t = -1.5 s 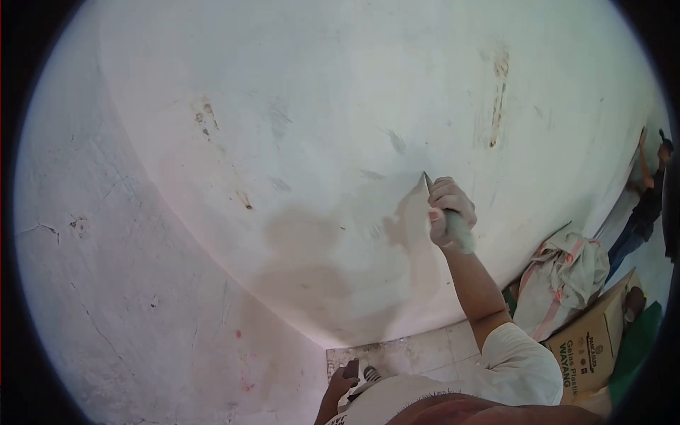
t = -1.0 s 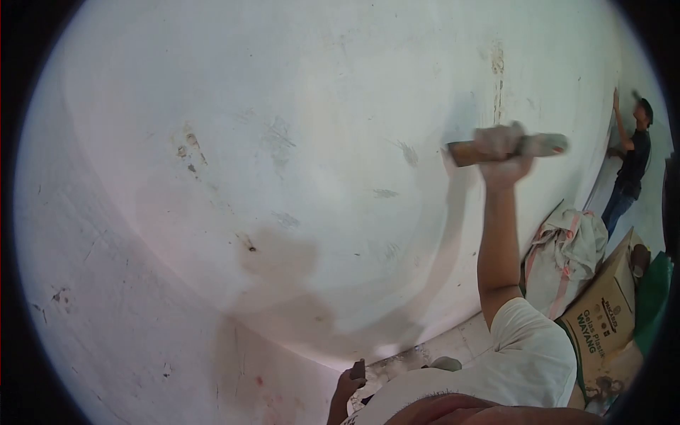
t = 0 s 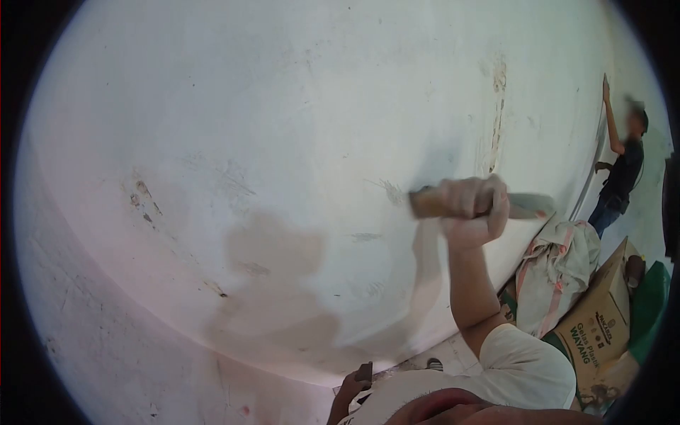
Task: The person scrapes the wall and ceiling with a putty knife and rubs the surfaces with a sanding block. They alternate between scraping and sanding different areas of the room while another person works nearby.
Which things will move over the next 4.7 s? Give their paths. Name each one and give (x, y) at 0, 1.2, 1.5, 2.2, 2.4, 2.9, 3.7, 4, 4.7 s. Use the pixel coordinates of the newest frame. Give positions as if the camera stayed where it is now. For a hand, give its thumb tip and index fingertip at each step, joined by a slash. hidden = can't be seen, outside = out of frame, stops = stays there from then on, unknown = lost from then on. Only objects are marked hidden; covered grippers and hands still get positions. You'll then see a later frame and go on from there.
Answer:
putty knife with gray-green handle: (476, 203) (514, 244) (510, 228) (501, 232) (456, 203) (431, 314) (400, 299) (403, 298) (427, 268)
dark brown sanding block: (364, 373) hidden hidden (358, 382) (358, 385) (350, 393) (350, 389) (348, 391) (350, 400)
right hand: (518, 187)/(493, 211) (559, 234)/(527, 249) (561, 212)/(533, 232) (550, 217)/(520, 241) (486, 183)/(473, 207) (401, 334)/(430, 320) (366, 301)/(392, 304) (393, 291)/(400, 287) (388, 275)/(414, 270)

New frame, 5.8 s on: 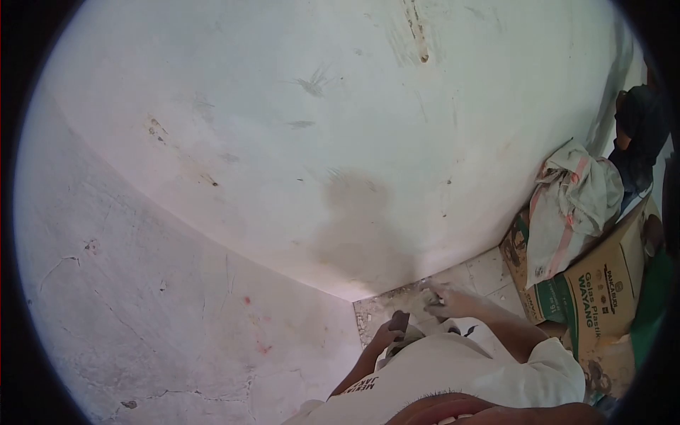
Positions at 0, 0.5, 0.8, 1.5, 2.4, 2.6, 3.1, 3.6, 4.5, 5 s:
putty knife with gray-green handle: (431, 297) (456, 236) (408, 257) (346, 217) (364, 244) (347, 188) (367, 218) (356, 203) (367, 207) (373, 221)
dark brown sanding block: (398, 322) (388, 303) (377, 286) (363, 273) (355, 280) (354, 280) (352, 279) (366, 281) (368, 277) (366, 273)
left hand: (403, 334)/(402, 325) (390, 313)/(391, 305) (376, 297)/(379, 285) (357, 283)/(365, 275) (349, 290)/(358, 283) (348, 290)/(358, 282) (347, 289)/(353, 285) (361, 291)/(368, 282) (367, 289)/(373, 274) (366, 283)/(369, 269)
right hand: (426, 312)/(428, 295) (438, 266)/(436, 244) (406, 260)/(404, 268) (343, 218)/(345, 231) (362, 239)/(363, 252) (343, 188)/(345, 202) (365, 215)/(365, 228) (353, 199)/(353, 212) (363, 206)/(363, 217) (368, 215)/(368, 223)

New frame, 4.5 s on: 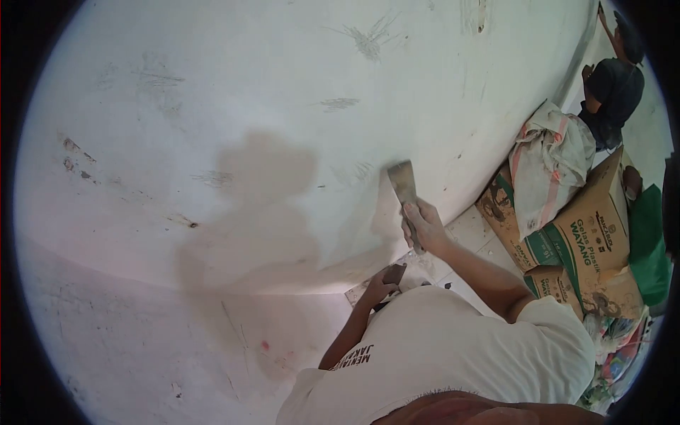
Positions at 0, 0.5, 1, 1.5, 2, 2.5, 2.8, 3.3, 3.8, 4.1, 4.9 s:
putty knife with gray-green handle: (409, 204) (412, 218) (417, 235) (408, 219) (400, 198) (404, 227) (409, 214) (440, 251) (430, 278) (397, 303) outside
dark brown sanding block: (394, 275) (389, 271) (374, 258) (382, 251) (378, 248) (377, 251) (376, 252) (375, 258) (398, 299) (390, 324) (378, 415)
left hand: (398, 289)/(397, 270) (393, 282)/(390, 266) (378, 271)/(378, 257) (380, 262)/(384, 251) (374, 260)/(381, 249) (372, 262)/(380, 249) (371, 262)/(378, 250) (381, 269)/(375, 256) (405, 308)/(397, 298) (402, 330)/(390, 318) (386, 415)/(387, 414)
right hand: (406, 204)/(403, 216) (406, 212)/(404, 220) (411, 222)/(410, 232) (403, 214)/(401, 224) (397, 189)/(396, 203) (399, 217)/(399, 232) (406, 204)/(406, 219) (438, 262)/(432, 260) (448, 296)/(433, 285) (423, 300)/(411, 286) outside

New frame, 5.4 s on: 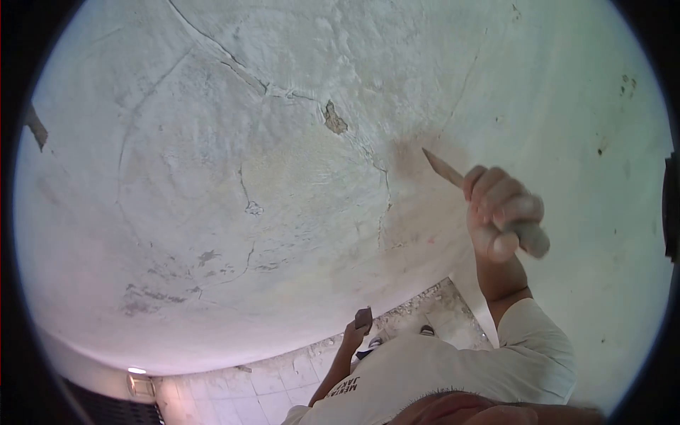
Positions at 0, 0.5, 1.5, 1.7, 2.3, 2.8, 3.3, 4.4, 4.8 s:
putty knife with gray-green handle: (483, 197) (521, 172) (474, 215) (464, 250) (476, 272) (419, 304) (375, 299) (326, 310) (331, 312)
dark brown sanding block: (363, 319) (373, 333) (322, 329) (244, 319) (347, 286) (356, 330) (301, 328) stops
left hand: (368, 326)/(368, 321) (380, 338)/(380, 335) (335, 327)/(316, 321) (262, 314)/(227, 312) (360, 293)/(341, 286) (359, 330)/(354, 326) (303, 331)/(305, 324) (300, 333)/(306, 332) (302, 331)/(308, 330)
right hand: (505, 265)/(496, 219) (551, 182)/(530, 181) (465, 223)/(470, 224) (449, 253)/(461, 253) (462, 270)/(473, 271) (408, 305)/(407, 296) (372, 321)/(368, 309) (319, 298)/(323, 305) (326, 299)/(331, 307)

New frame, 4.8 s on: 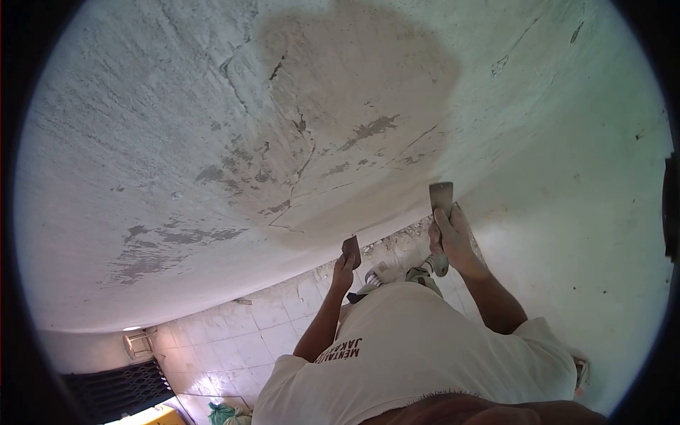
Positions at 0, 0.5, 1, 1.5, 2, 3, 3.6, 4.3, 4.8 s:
putty knife with gray-green handle: (441, 225) (436, 242) (432, 243) (461, 222) (485, 213) (583, 146) (575, 156) (543, 211) (448, 280)
dark brown sanding block: (352, 252) (353, 251) (349, 254) (295, 274) (400, 194) (429, 255) (426, 256) (389, 272) (340, 293)
left hand: (352, 254)/(355, 252) (353, 255)/(357, 253) (351, 258)/(353, 253) (303, 268)/(283, 272) (418, 186)/(385, 196) (440, 257)/(429, 248) (433, 260)/(422, 250) (398, 275)/(386, 266) (349, 298)/(339, 290)
right hand: (438, 209)/(438, 219) (432, 220)/(432, 230) (428, 244)/(427, 244) (461, 234)/(458, 229) (498, 227)/(488, 214) (589, 156)/(574, 134) (575, 179)/(576, 159) (545, 242)/(522, 212) (438, 313)/(447, 278)

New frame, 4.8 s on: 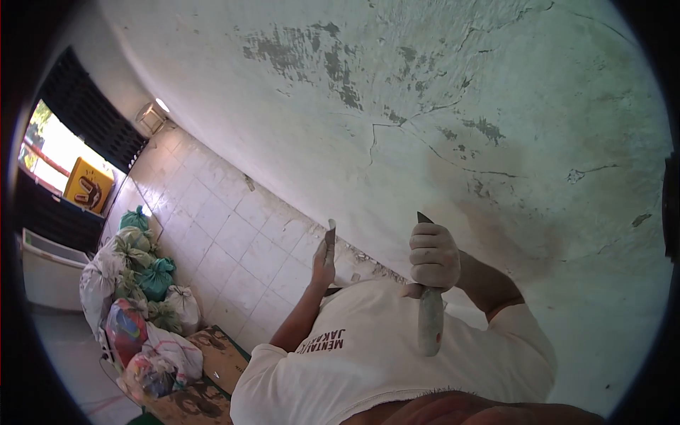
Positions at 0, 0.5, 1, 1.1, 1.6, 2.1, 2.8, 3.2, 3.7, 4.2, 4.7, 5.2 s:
putty knife with gray-green handle: (428, 276) (422, 235) (423, 272) (429, 238) (417, 252) (418, 276) (417, 262) (423, 265) (406, 283) (447, 293) (476, 293) (492, 283)
dark brown sanding block: (330, 237) (332, 225) (338, 241) (342, 244) (352, 261) (365, 268) (349, 245) (321, 242) (336, 214) (446, 222) (383, 283) (360, 284)
left hand: (332, 246)/(332, 235) (332, 234)/(334, 224) (339, 249)/(340, 241) (343, 253)/(344, 246) (355, 270)/(354, 260) (371, 280)/(369, 269) (349, 255)/(351, 245) (323, 247)/(327, 240) (345, 224)/(344, 206) (453, 239)/(452, 219) (385, 281)/(384, 272) (363, 291)/(363, 284)
right hand: (396, 291)/(429, 274) (399, 237)/(424, 234) (400, 281)/(412, 271) (409, 247)/(414, 239) (404, 244)/(422, 245) (409, 263)/(409, 257) (399, 254)/(418, 255) (398, 258)/(423, 261) (404, 291)/(407, 285) (442, 301)/(445, 292) (467, 305)/(463, 288) (487, 306)/(487, 278)

